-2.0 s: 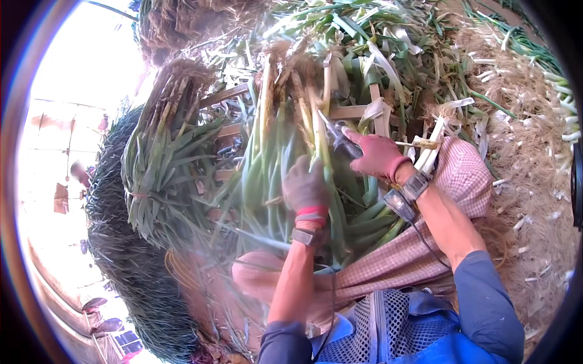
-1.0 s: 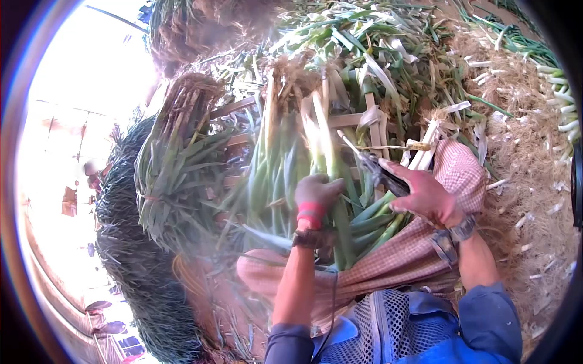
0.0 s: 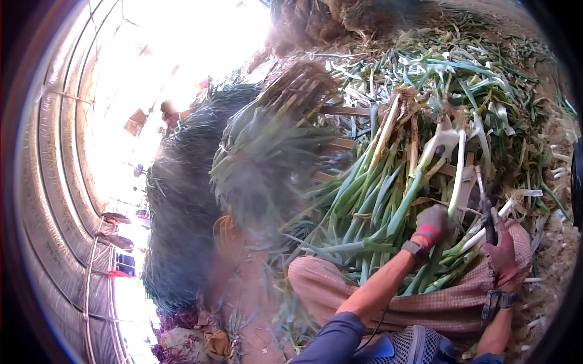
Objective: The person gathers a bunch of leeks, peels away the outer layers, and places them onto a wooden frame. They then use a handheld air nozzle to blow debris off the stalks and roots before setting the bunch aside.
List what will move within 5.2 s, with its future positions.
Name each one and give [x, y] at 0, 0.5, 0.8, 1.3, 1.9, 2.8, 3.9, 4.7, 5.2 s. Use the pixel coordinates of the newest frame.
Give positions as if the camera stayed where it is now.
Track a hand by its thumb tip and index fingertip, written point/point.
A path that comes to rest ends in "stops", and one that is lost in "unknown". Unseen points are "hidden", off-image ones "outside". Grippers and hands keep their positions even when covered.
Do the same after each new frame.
handheld air nozzle: [487, 214] [464, 219] [448, 223] [431, 238] [431, 177] [450, 219] [462, 222] [459, 215] [449, 232]
long leek with brown roots: [453, 205] [458, 227] [462, 209] stops
thick leek with loose skin: hidden [416, 183] [416, 183] [417, 193] [416, 185] [434, 224] [460, 238] [483, 214] [484, 222]
slender leek: hidden [444, 167] [444, 167] [444, 167] [444, 167] [444, 167] [444, 167] [444, 167] [428, 174]
left hand: [454, 219]/[443, 221] [451, 250]/[445, 245] [412, 215]/[407, 206] [413, 221]/[411, 223] [416, 213]/[403, 208] [425, 247]/[422, 245] [455, 270]/[447, 262] [458, 243]/[454, 233] [425, 204]/[413, 187]
right hand: [482, 245]/[490, 209] [463, 250]/[472, 217] [450, 253]/[458, 215] [439, 262]/[441, 228] [437, 198]/[439, 170] [454, 244]/[458, 211] [467, 244]/[472, 208] [465, 234]/[467, 199] [452, 257]/[459, 224]

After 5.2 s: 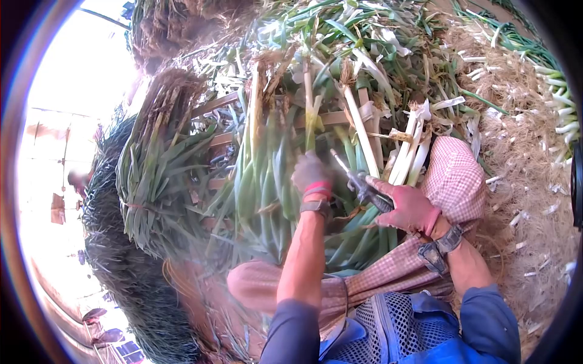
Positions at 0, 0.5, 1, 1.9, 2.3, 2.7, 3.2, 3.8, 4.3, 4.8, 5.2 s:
handheld air nozzle: [365, 189] [364, 190] [339, 174] [318, 99] [335, 156] [372, 193] [345, 198] [338, 198] [312, 138] [373, 178] [373, 181]
slender leek: [311, 136] [311, 137] [311, 137] [307, 130] [319, 131] [349, 159] [335, 145] stops
long yellow-green leek leaf: hidden [301, 131] [213, 118] [254, 145] stops
thin pale leek: hidden hidden hidden hidden hidden hidden [300, 158] [305, 172] [305, 173] [319, 170] [319, 157]
left hand: [329, 165]/[307, 153] [308, 161]/[303, 161] [244, 108]/[231, 108] [319, 154]/[307, 145] [328, 167]/[315, 162] [351, 192]/[346, 192] [308, 171]/[302, 166] [300, 192]/[301, 190] [318, 196]/[309, 196] [333, 197]/[328, 192] [321, 168]/[317, 169]
right hand: [382, 215]/[374, 174] [381, 220]/[373, 179] [356, 200]/[348, 166] [329, 118]/[325, 91] [354, 178]/[344, 144] [384, 220]/[380, 178] [360, 224]/[350, 184] [365, 217]/[347, 186] [329, 157]/[318, 127] [390, 206]/[379, 164] [388, 211]/[382, 171]

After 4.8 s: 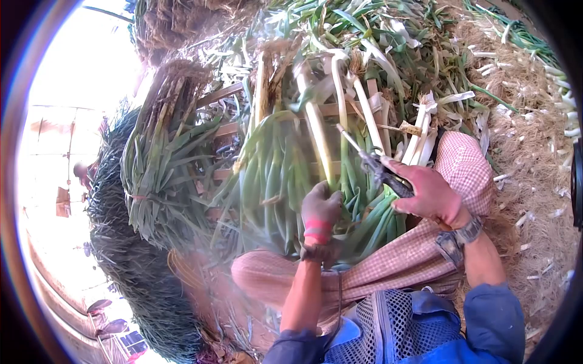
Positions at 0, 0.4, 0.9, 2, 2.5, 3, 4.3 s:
handheld air nozzle: [381, 172] [381, 175] [363, 198] [324, 114] [356, 176] [327, 166] [327, 161]
thin pale leek: [326, 162] [326, 148] [325, 157] [326, 156] [345, 153] [332, 153] [332, 153]
curved white leek: hidden hidden hidden [297, 155] [297, 155] [296, 156] [306, 166]
left hand: [339, 190]/[335, 184] [328, 160]/[324, 161] [334, 173]/[327, 181] [335, 169]/[329, 182] [357, 200]/[344, 207] [305, 172]/[295, 170] [315, 182]/[312, 178]
right hand: [398, 201]/[388, 157] [396, 206]/[390, 165] [383, 227]/[370, 185] [340, 136]/[333, 106] [369, 205]/[360, 166] [345, 187]/[332, 154] [345, 184]/[333, 150]

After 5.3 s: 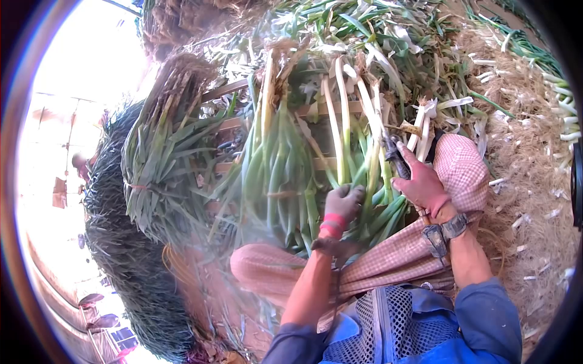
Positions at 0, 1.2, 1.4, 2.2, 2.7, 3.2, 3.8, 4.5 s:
handheld air nozzle: [395, 156] [320, 165] [306, 156] [328, 177] [307, 111] [340, 156] [350, 154] [323, 195]
curved white leek: [374, 159] [335, 142] [335, 142] [335, 142] [335, 142] [335, 142] hidden hidden
slim white leek: hidden [281, 135] [279, 125] [293, 144] [297, 145] [309, 152] [345, 170] [340, 162]
thick leafy leek: hidden [261, 134] [261, 134] [261, 134] [261, 134] [261, 134] [261, 134] [281, 161]
left hand: [362, 185]/[361, 187] [285, 159]/[278, 150] [285, 145]/[279, 138] [303, 165]/[291, 165] [308, 171]/[297, 174] [321, 177]/[309, 180] [360, 202]/[342, 204] [288, 178]/[272, 168]
right hand: [395, 180]/[402, 146] [329, 190]/[325, 151] [315, 177]/[312, 143] [338, 204]/[332, 165] [316, 130]/[314, 102] [353, 183]/[346, 144] [363, 177]/[359, 138] [337, 223]/[334, 183]

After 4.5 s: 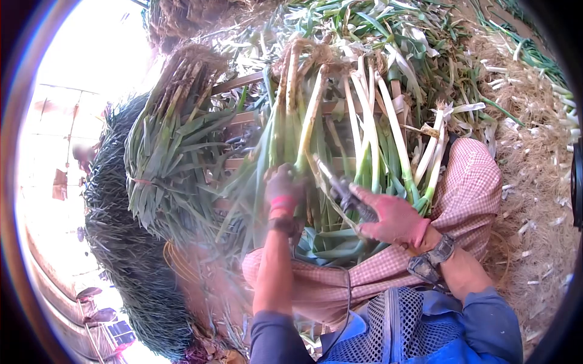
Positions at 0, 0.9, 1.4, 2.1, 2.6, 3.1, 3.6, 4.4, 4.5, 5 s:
handheld air nozzle: [349, 197] [335, 127] [356, 202] [346, 134] [390, 191] [383, 179] [399, 167] [330, 188] [327, 177] [327, 182]
thick leafy leek: [302, 159] [303, 158] [305, 159] [315, 157] [329, 161] [381, 175] [378, 167] stops
leek with brownish skin: hidden hidden hidden hidden hidden hidden [279, 133] [289, 148] [272, 158] [270, 145]
left hand: [306, 177]/[289, 165] [309, 183]/[292, 173] [311, 177]/[300, 167] [324, 180]/[308, 163] [340, 184]/[335, 172] [396, 210]/[383, 195] [284, 145]/[276, 138] [301, 174]/[294, 169] [304, 171]/[297, 168] [283, 154]/[276, 153]
right hand: [363, 225]/[359, 184] [339, 151]/[345, 117] [369, 230]/[360, 185] [350, 159]/[353, 124] [395, 221]/[393, 176] [395, 205]/[389, 160] [402, 192]/[405, 150] [342, 210]/[337, 169] [337, 204]/[334, 164] [338, 210]/[332, 167]

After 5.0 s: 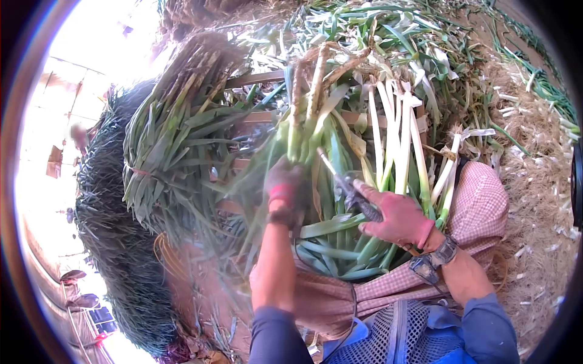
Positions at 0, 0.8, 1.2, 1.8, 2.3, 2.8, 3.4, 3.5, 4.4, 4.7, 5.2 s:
handheld air nozzle: [355, 197] [348, 141] [330, 114] [377, 181] [423, 149] [381, 184] [356, 178] [355, 168] [339, 123] [334, 110] [360, 176]
leek with brownish skin: [293, 150] [324, 159] [320, 162] [343, 178] [395, 177] [385, 158] stops
leek with long green leaves: [310, 127] [310, 127] [310, 127] [310, 127] [310, 127] [311, 138] [323, 139] [322, 140] [317, 144] stops
left hand: [304, 161]/[295, 160] [333, 173]/[322, 172] [330, 176]/[322, 174] [356, 195]/[342, 198] [379, 187]/[368, 177] [314, 146]/[305, 146] [328, 154]/[316, 156] [328, 156]/[315, 157] [318, 155]/[319, 166] [315, 153]/[321, 164] [326, 159]/[320, 167]
right hand: [365, 227]/[361, 182] [354, 166]/[354, 125] [337, 136]/[337, 102] [387, 209]/[382, 164] [424, 172]/[430, 136] [386, 214]/[386, 170] [363, 203]/[364, 162] [361, 196]/[363, 157] [343, 145]/[346, 114] [337, 127]/[340, 97] [366, 201]/[364, 159]

